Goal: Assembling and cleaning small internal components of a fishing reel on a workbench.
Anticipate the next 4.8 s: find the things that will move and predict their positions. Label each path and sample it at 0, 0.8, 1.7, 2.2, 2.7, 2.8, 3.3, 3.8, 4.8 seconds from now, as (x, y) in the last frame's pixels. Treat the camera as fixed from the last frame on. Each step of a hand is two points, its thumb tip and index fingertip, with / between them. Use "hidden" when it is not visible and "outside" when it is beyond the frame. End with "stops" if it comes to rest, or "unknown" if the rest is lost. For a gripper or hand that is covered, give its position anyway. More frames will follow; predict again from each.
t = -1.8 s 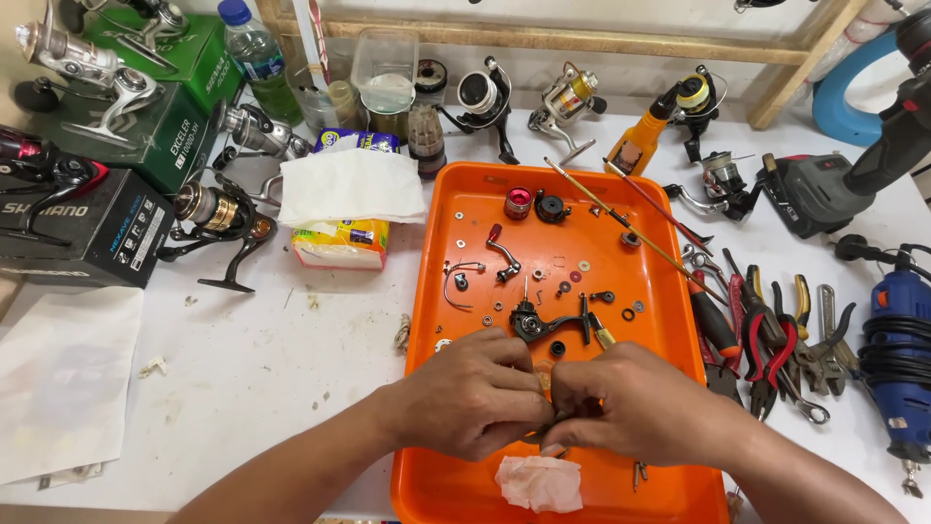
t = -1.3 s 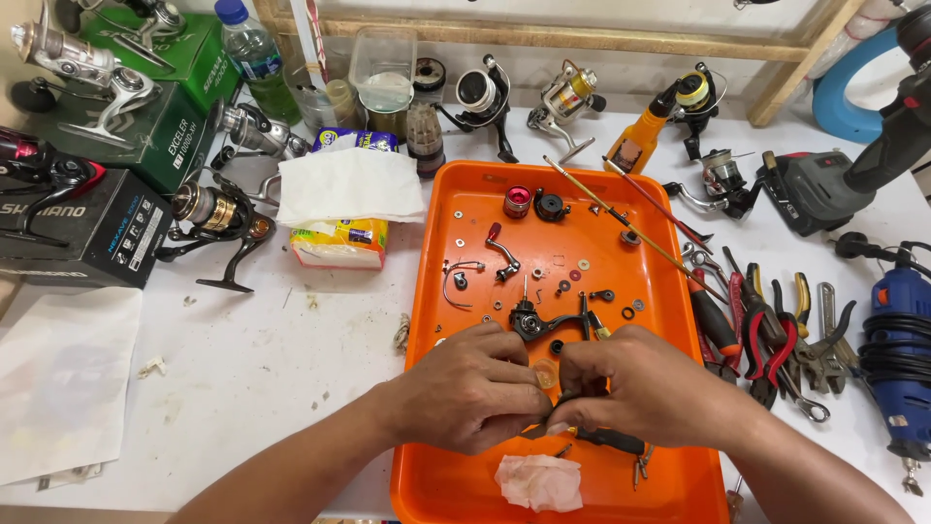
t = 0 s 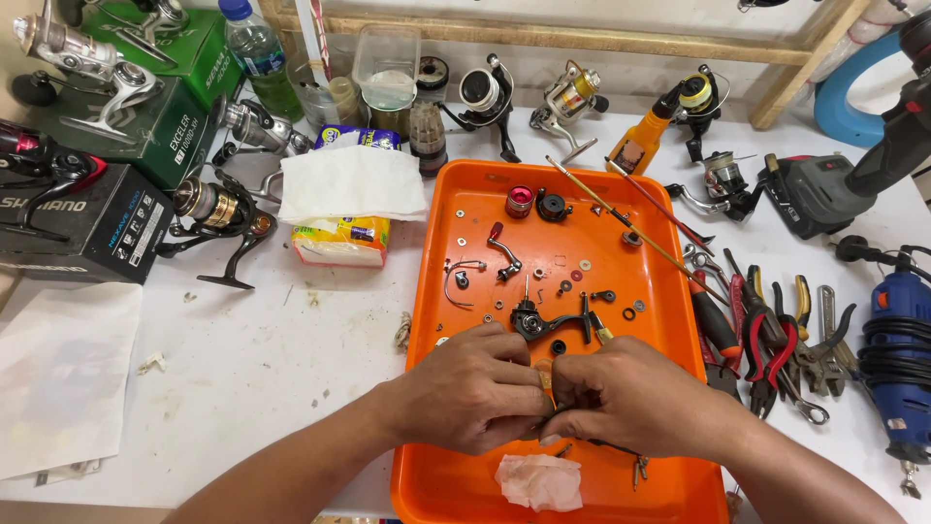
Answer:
dark sandpaper piece: (547, 419) (542, 423) (544, 421) (534, 428) (536, 428) (533, 425) (539, 427) (533, 428) (532, 432)

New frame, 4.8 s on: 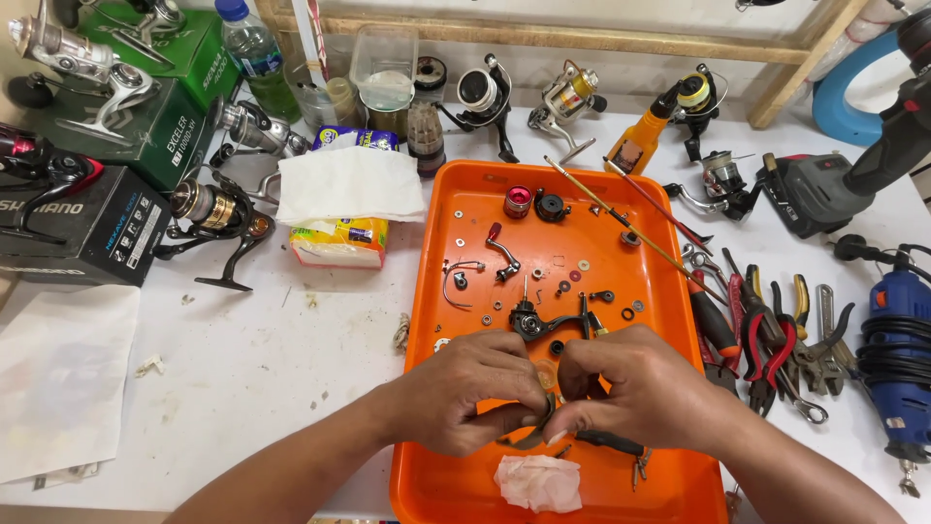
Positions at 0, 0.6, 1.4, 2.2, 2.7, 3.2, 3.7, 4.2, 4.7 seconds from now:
dark sandpaper piece: (532, 434) (533, 427) (532, 424) (535, 420) (540, 416) (539, 422) (535, 421) stops
right hand: (549, 437)/(580, 396) (543, 458)/(581, 411) (540, 452)/(575, 407) (544, 432)/(575, 405) (546, 427)/(554, 414) (542, 438)/(569, 417) (535, 432)/(566, 410) (541, 431)/(582, 394) (544, 455)/(569, 399)

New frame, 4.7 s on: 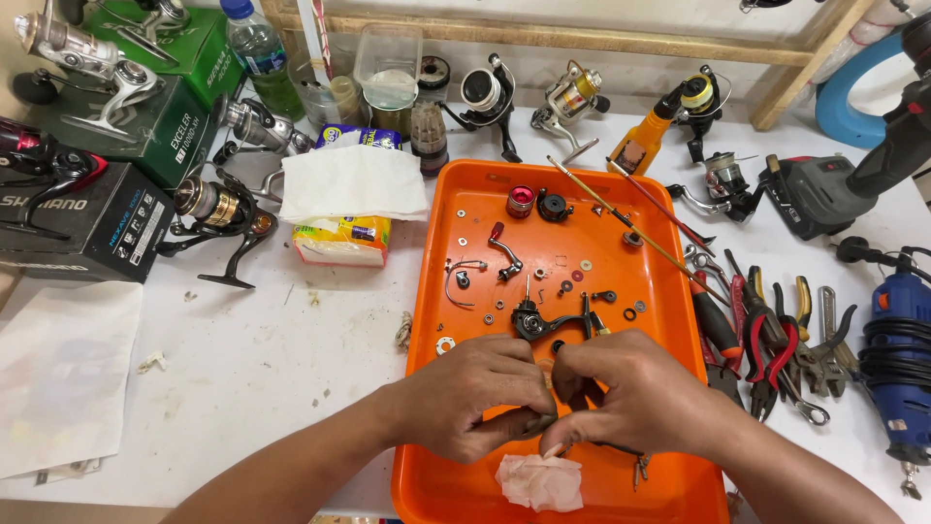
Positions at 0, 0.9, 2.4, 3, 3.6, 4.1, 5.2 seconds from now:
dark sandpaper piece: (535, 425) (536, 426) (567, 375) (567, 389) (548, 415) (559, 422) (560, 418)
tiny metal reel part: hidden hidden (541, 368) (550, 392) (550, 409) (551, 423) (552, 416)
left hand: (548, 421)/(547, 421) (537, 412)/(546, 426) (533, 361)/(534, 370) (540, 385)/(541, 392) (552, 417)/(545, 421) (552, 422)/(545, 429) (548, 414)/(544, 415)
right hand: (547, 455)/(572, 399) (542, 460)/(566, 407) (561, 373)/(564, 379) (557, 399)/(569, 389) (541, 438)/(572, 405) (553, 443)/(591, 398) (560, 427)/(582, 418)

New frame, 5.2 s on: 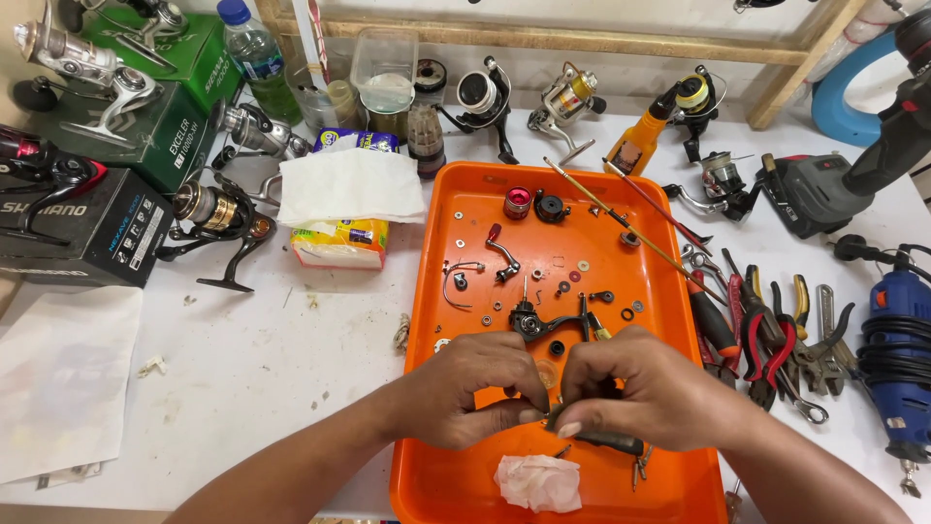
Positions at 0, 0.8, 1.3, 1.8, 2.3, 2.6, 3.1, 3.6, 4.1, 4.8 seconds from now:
dark sandpaper piece: (556, 418) (546, 420) (542, 401) (543, 402) (544, 373) (546, 372) (561, 382) (550, 370) (549, 374) (569, 375)
tiny metal reel part: (547, 415) hidden hidden hidden hidden hidden (545, 382) hidden hidden (539, 363)
left hand: (543, 414)/(539, 414) (538, 408)/(537, 416) (537, 394)/(537, 402) (536, 399)/(533, 408) (539, 387)/(526, 389) (542, 388)/(528, 390) (540, 385)/(538, 388) (546, 382)/(541, 384) (546, 388)/(541, 386) (535, 364)/(531, 373)
right hand: (555, 426)/(577, 417) (541, 426)/(584, 404) (538, 413)/(581, 396) (538, 411)/(569, 405) (538, 380)/(567, 380) (539, 381)/(564, 379) (557, 383)/(569, 384) (546, 376)/(563, 375) (543, 380)/(567, 379) (557, 361)/(579, 366)

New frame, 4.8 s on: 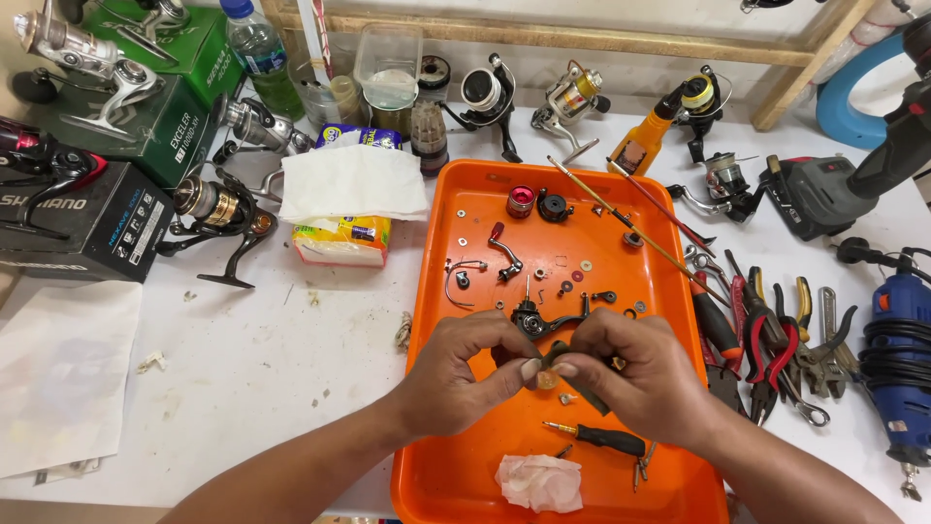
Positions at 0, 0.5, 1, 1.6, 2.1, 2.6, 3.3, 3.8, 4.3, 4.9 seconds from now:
dark sandpaper piece: (573, 376) (568, 384) (562, 381) (577, 373) (548, 384) (555, 394) (557, 394) (565, 379) (550, 395) (551, 422)
tiny metal reel part: (543, 364) hidden hidden (545, 368) hidden hidden hidden (551, 384) hidden hidden
left hand: (539, 364)/(535, 374) (552, 385)/(543, 392) (547, 378)/(538, 385) (540, 363)/(538, 379) (550, 396)/(544, 400) (551, 404)/(549, 407) (547, 407)/(542, 408) (546, 386)/(542, 393) (549, 399)/(538, 404) (557, 420)/(547, 424)
right hand: (561, 361)/(583, 367) (546, 372)/(571, 373) (548, 374)/(574, 375) (571, 349)/(596, 361) (546, 394)/(577, 388) (554, 407)/(586, 395) (553, 407)/(574, 408) (560, 385)/(583, 391) (543, 401)/(578, 401) (547, 428)/(592, 409)

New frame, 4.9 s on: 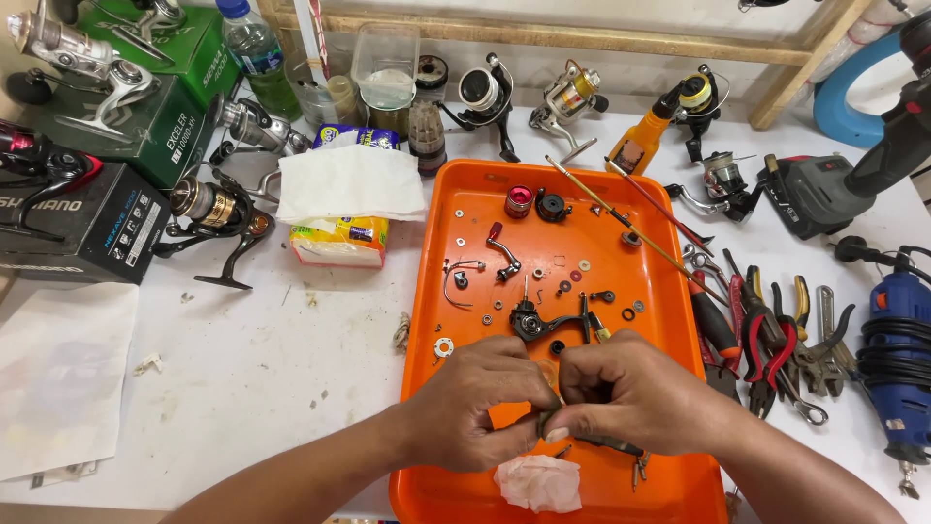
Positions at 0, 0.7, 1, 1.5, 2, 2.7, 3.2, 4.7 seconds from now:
dark sandpaper piece: (550, 422) (553, 407) (553, 404) (557, 408) (554, 406) (555, 405) (572, 426) (584, 396)
left hand: (556, 420)/(546, 424) (546, 398)/(544, 404) (546, 396)/(539, 403) (544, 396)/(537, 403) (540, 397)/(537, 407) (544, 398)/(541, 405) (545, 396)/(541, 400) (551, 387)/(547, 385)
right hand: (545, 428)/(590, 408) (548, 403)/(591, 399) (544, 401)/(590, 402) (544, 395)/(591, 404) (542, 399)/(591, 406) (542, 399)/(592, 402) (572, 436)/(597, 422) (566, 376)/(568, 377)

